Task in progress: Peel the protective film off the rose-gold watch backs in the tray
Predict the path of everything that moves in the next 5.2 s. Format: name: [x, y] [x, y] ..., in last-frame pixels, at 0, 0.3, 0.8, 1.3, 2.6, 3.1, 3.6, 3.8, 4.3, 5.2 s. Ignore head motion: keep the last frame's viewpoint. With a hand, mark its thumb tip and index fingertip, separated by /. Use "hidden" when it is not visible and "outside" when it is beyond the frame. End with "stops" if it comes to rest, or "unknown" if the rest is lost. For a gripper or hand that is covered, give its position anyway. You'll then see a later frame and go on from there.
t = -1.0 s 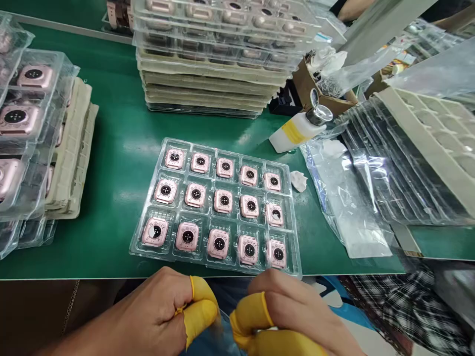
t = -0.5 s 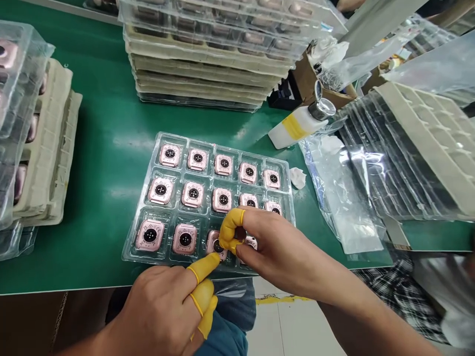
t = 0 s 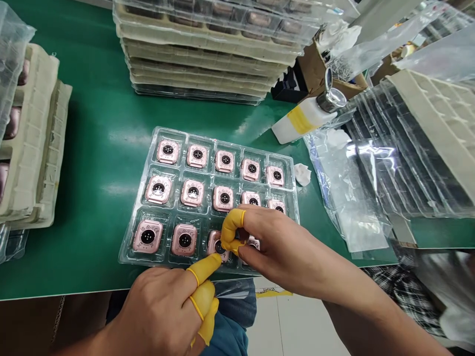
clear plastic film sheet: [232, 291] [232, 290] [232, 288] [232, 288] [212, 290] [210, 293] [219, 300] [215, 299] [214, 291] [225, 274]
left hand: [204, 297]/[212, 291] [218, 305]/[211, 293] [202, 303]/[213, 302] [205, 299]/[208, 307] [175, 281]/[193, 277] [182, 289]/[187, 279] [192, 288]/[197, 309] [191, 289]/[198, 307] [189, 290]/[192, 310] [197, 281]/[200, 292]
right hand: [241, 241]/[233, 248] [236, 239]/[232, 246] [236, 235]/[230, 237] [229, 233]/[229, 242] [238, 281]/[223, 273] [241, 280]/[236, 289] [254, 286]/[247, 277] [254, 285]/[246, 301] [272, 293]/[292, 332] [230, 235]/[218, 241]

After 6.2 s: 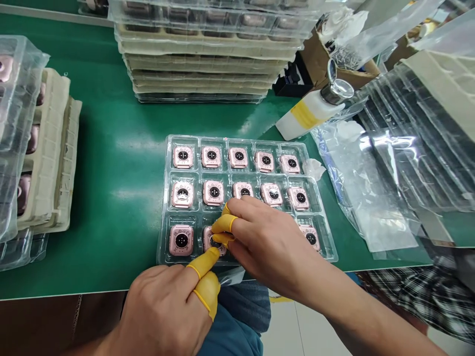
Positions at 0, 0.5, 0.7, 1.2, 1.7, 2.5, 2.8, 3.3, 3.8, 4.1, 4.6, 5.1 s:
clear plastic film sheet: [232, 276] [231, 284] [230, 286] [199, 315] [188, 310] [194, 276] [193, 276] [192, 275] [193, 278] [194, 281] [195, 280] [185, 290]
left hand: [205, 285]/[205, 301] [202, 289]/[205, 304] [199, 292]/[205, 301] [171, 299]/[183, 295] [163, 287]/[176, 297] [165, 282]/[175, 283] [165, 278]/[175, 281] [164, 280]/[174, 282] [165, 279]/[175, 283] [166, 280]/[176, 280] [164, 284]/[175, 284] [160, 290]/[171, 292]
right hand: [223, 231]/[225, 242] [213, 232]/[220, 235] [219, 226]/[217, 233] [222, 301]/[213, 309] [210, 291]/[196, 300] [195, 234]/[185, 243] [190, 231]/[183, 242] [187, 230]/[183, 245] [187, 230]/[186, 243] [183, 233]/[184, 245] [181, 231]/[183, 239] [209, 226]/[199, 222]

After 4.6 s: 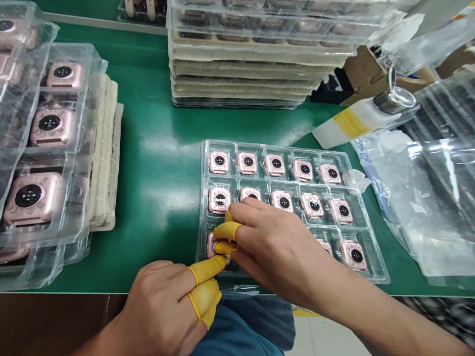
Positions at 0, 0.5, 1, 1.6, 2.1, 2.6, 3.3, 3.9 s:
clear plastic film sheet: [240, 291] [235, 302] [228, 315] [226, 282] [240, 267] [237, 258] [234, 258] [231, 269]
left hand: [208, 292]/[218, 294] [205, 299]/[218, 302] [206, 301]/[213, 315] [201, 269]/[207, 278] [195, 253]/[208, 257] [192, 250]/[202, 258] [186, 254]/[198, 261] [188, 257]/[199, 268]
right hand: [222, 238]/[223, 246] [259, 236]/[248, 231] [247, 311]/[234, 312] [241, 261]/[232, 257] [247, 227]/[240, 233] [240, 199]/[232, 200] [232, 203]/[221, 207] [235, 202]/[225, 207]

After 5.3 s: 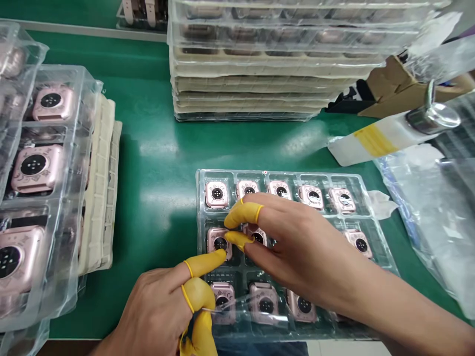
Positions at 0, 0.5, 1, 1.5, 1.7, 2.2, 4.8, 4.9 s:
clear plastic film sheet: [245, 324] [240, 329] outside outside outside outside hidden hidden
left hand: [192, 301]/[209, 315] [187, 308]/[200, 321] unknown
right hand: [235, 231]/[231, 237] [241, 231]/[236, 244] [315, 315]/[297, 302] outside/[320, 352] outside/[308, 352] outside [280, 236]/[286, 254] [288, 234]/[289, 249]

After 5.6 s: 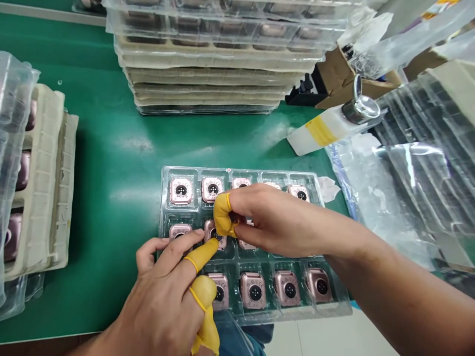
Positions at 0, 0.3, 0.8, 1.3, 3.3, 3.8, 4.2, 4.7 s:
clear plastic film sheet: [232, 334] [230, 325] [229, 316] [233, 313] outside outside outside outside
left hand: [199, 298]/[209, 300] [196, 286]/[206, 299] [196, 282]/[208, 295] [202, 273]/[209, 291] [185, 325]/[196, 342] outside/[209, 301] outside/[235, 333] outside
right hand: [237, 224]/[234, 237] [234, 223]/[231, 235] [232, 221]/[237, 233] [231, 221]/[230, 232] [275, 355]/[280, 298] [283, 335]/[264, 342] outside outside/[282, 350]

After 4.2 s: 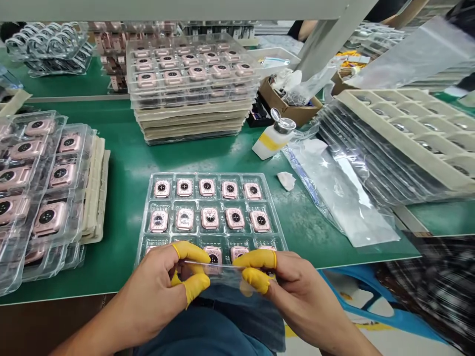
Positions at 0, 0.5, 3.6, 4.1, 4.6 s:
clear plastic film sheet: [226, 282] [229, 286] hidden hidden [230, 253]
left hand: [207, 279]/[212, 263] [205, 280]/[206, 279] unknown
right hand: [242, 266]/[238, 281] [251, 275]/[243, 273] [220, 206]/[216, 211] [222, 198]/[220, 202] [218, 203]/[219, 213]

